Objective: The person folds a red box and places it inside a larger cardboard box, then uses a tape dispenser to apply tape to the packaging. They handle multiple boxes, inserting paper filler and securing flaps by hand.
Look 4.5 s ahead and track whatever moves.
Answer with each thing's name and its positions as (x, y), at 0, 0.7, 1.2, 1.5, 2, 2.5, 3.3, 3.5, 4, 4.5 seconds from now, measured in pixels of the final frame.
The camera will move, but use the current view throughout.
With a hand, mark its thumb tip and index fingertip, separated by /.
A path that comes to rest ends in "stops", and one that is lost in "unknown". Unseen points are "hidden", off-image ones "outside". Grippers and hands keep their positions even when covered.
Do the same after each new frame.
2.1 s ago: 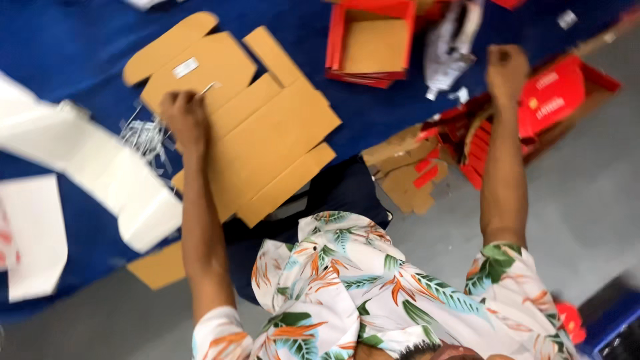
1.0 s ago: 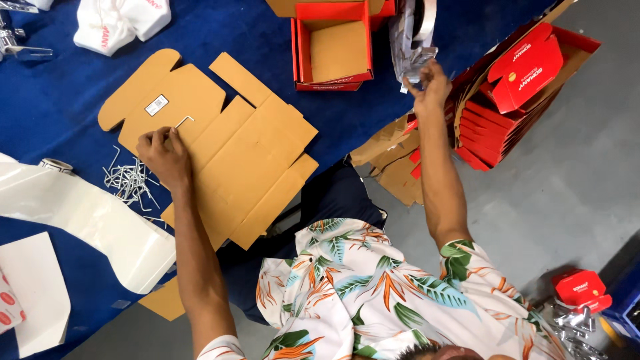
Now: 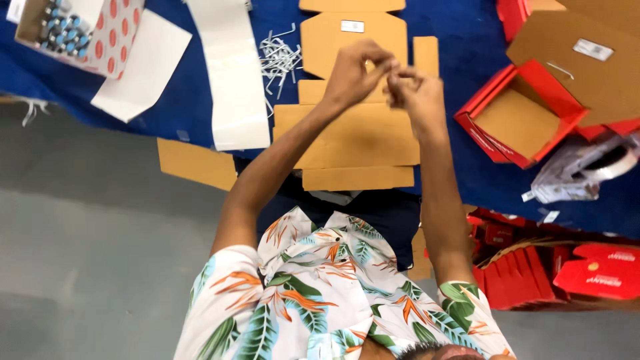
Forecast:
red and brown folding cardboard box: (352, 105) (352, 105) (352, 105) (358, 92) (354, 98) (353, 86) (355, 93) (351, 93) (350, 88) (354, 84)
piece of clear tape: (393, 70) (347, 52) (350, 57) (353, 58) (353, 58) hidden hidden hidden hidden hidden
left hand: (395, 63)/(392, 61) (346, 26)/outside (332, 16)/outside (330, 95)/(313, 56) (327, 102)/(316, 75) (327, 73)/(332, 69) (324, 145)/(319, 81) (329, 142)/(321, 78) (330, 139)/(321, 73) (332, 137)/(316, 69)
right hand: (393, 77)/(394, 71) (349, 67)/(366, 68) (345, 78)/(369, 47) (357, 181)/(354, 122) (358, 168)/(353, 148) (372, 142)/(372, 134) (387, 108)/(391, 102) (410, 72)/(407, 64) (422, 69)/(431, 59) (399, 46)/(406, 42)

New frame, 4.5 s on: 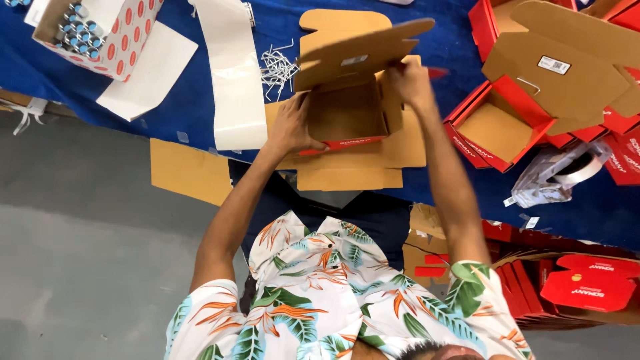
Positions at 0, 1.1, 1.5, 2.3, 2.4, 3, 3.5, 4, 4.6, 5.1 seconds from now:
red and brown folding cardboard box: (348, 100) (345, 104) (346, 100) (352, 94) (348, 96) (347, 94) (349, 91) (360, 92) (522, 114) (529, 120)
small silver hex key: hidden hidden (350, 65) (349, 62) (346, 65) (344, 62) (346, 59) (362, 52) (570, 76) (572, 77)
left hand: (327, 151)/(312, 85) (336, 154)/(321, 91) (346, 136)/(321, 90) (303, 114)/(313, 105) (303, 115)/(310, 105) (295, 78)/(300, 82) (331, 110)/(310, 97) (327, 86)/(323, 66) (477, 103)/(481, 88) (486, 103)/(484, 91)
right hand: (392, 65)/(398, 61) (383, 106)/(388, 90) (382, 104)/(384, 89) (324, 125)/(332, 93) (319, 129)/(310, 95) (315, 115)/(313, 94) (343, 95)/(348, 83) (380, 117)/(385, 115) (544, 142)/(557, 134) (521, 160)/(539, 153)

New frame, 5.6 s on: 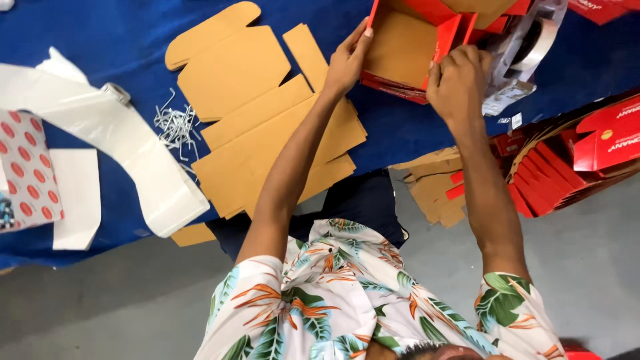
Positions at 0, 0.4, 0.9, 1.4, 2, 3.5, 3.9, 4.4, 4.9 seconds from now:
red and brown folding cardboard box: (415, 38) (390, 50) stops
small silver hex key: hidden hidden hidden (162, 133) (238, 79) (240, 98) (245, 89) (221, 80) (221, 80)
piece of clear tape: hidden hidden hidden hidden hidden (470, 133) (439, 144) (291, 138) (230, 91)
left hand: (369, 32)/(366, 19) (264, 97)/(247, 78) (181, 139)/(168, 135) (159, 129)/(161, 132) (236, 83)/(235, 80) (231, 105)/(231, 103) (244, 94)/(241, 88) (306, 114)/(311, 114) (215, 69)/(203, 61)
right hand: (437, 67)/(444, 71) (374, 97)/(377, 101) (297, 158)/(300, 158) (329, 152)/(332, 149) (472, 149)/(469, 153) (493, 123)/(489, 122) (455, 133)/(437, 137) (311, 124)/(307, 124) (248, 75)/(256, 84)

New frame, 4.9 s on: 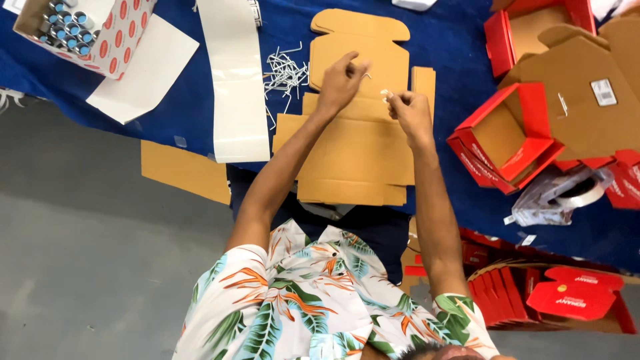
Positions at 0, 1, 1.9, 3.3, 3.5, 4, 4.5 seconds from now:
long white label backing strip: (237, 78) (237, 78) (237, 78) (252, 82) (245, 78) (242, 64) (247, 64)
piece of clear tape: (386, 95) (363, 77) (359, 79) (352, 80) stops
left hand: (371, 71)/(362, 59) (366, 64)/(362, 62) (358, 56)/(330, 14) (236, 128)/(237, 133) (224, 109)/(229, 114) (225, 84)/(239, 91) (230, 88)/(241, 97)
right hand: (389, 92)/(387, 102) (363, 73)/(370, 76) (360, 80)/(382, 70) (269, 148)/(280, 119) (266, 113)/(281, 97) (242, 114)/(238, 97) (240, 117)/(234, 114)

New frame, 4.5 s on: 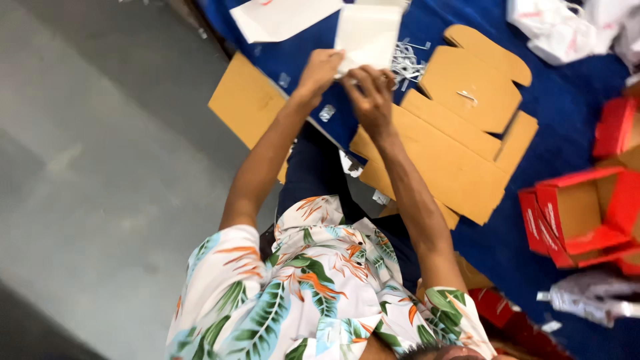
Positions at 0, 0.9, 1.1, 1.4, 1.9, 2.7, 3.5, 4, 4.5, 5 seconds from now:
red and brown folding cardboard box: (452, 130) (452, 130) (452, 130) (452, 130) (427, 129) (430, 154) (431, 159) (420, 149) (429, 141) (417, 139)
small silver hex key: (467, 96) (467, 96) (467, 96) (467, 96) (467, 96) (445, 133) hidden hidden (431, 116) (434, 108)
long white label backing strip: (368, 35) (350, 49) stops
white barcode sticker: hidden (459, 65) (463, 71) (458, 72) (458, 72) (445, 111) (427, 124) (423, 110) (428, 97) (437, 87)
left hand: (340, 52)/(346, 65) (437, 171)/(438, 162) (425, 118)/(425, 94) (423, 114)/(417, 87) (404, 114)/(405, 103) (387, 171)/(411, 126) (368, 183)/(393, 125) (369, 181)/(394, 123) (376, 180)/(393, 118) (374, 184)/(397, 110)
right hand: (343, 83)/(341, 77) (464, 62)/(481, 65) (457, 59)/(494, 62) (481, 72)/(492, 60) (468, 125)/(477, 116) (400, 194)/(401, 187) (473, 162)/(493, 151) (460, 162)/(482, 161) (482, 124)/(490, 124) (409, 163)/(430, 142)

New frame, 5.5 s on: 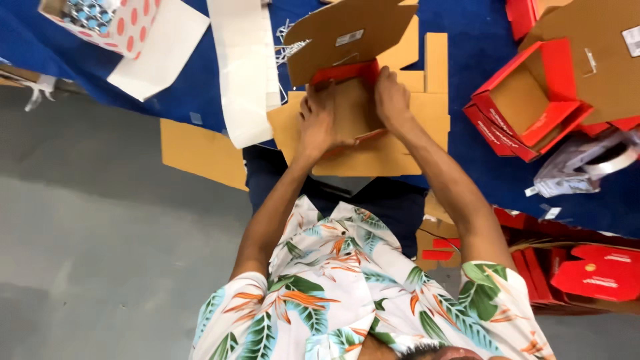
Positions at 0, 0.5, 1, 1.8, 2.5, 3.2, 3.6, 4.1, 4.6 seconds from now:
red and brown folding cardboard box: (348, 90) (356, 80) (357, 84) (363, 83) (379, 83) (602, 124) (583, 121) (576, 127) (576, 126)
small silver hex key: (345, 58) (360, 43) (368, 52) (367, 51) (384, 45) hidden hidden hidden hidden
white barcode sticker: (349, 38) (373, 19) (381, 27) (378, 30) hidden hidden hidden hidden hidden
left hand: (355, 144)/(330, 78) (326, 87)/(319, 81) (316, 97)/(323, 84) (316, 77)/(320, 73) (346, 91)/(339, 71) (546, 124)/(564, 97) (526, 125)/(546, 99) (537, 119)/(548, 103) (527, 104)/(551, 100)
right hand: (383, 87)/(384, 72) (385, 93)/(392, 74) (321, 129)/(318, 121) (330, 108)/(334, 88) (398, 117)/(405, 114) (613, 160)/(617, 157) (606, 157)/(609, 155) (613, 129)/outside (614, 132)/(631, 134)

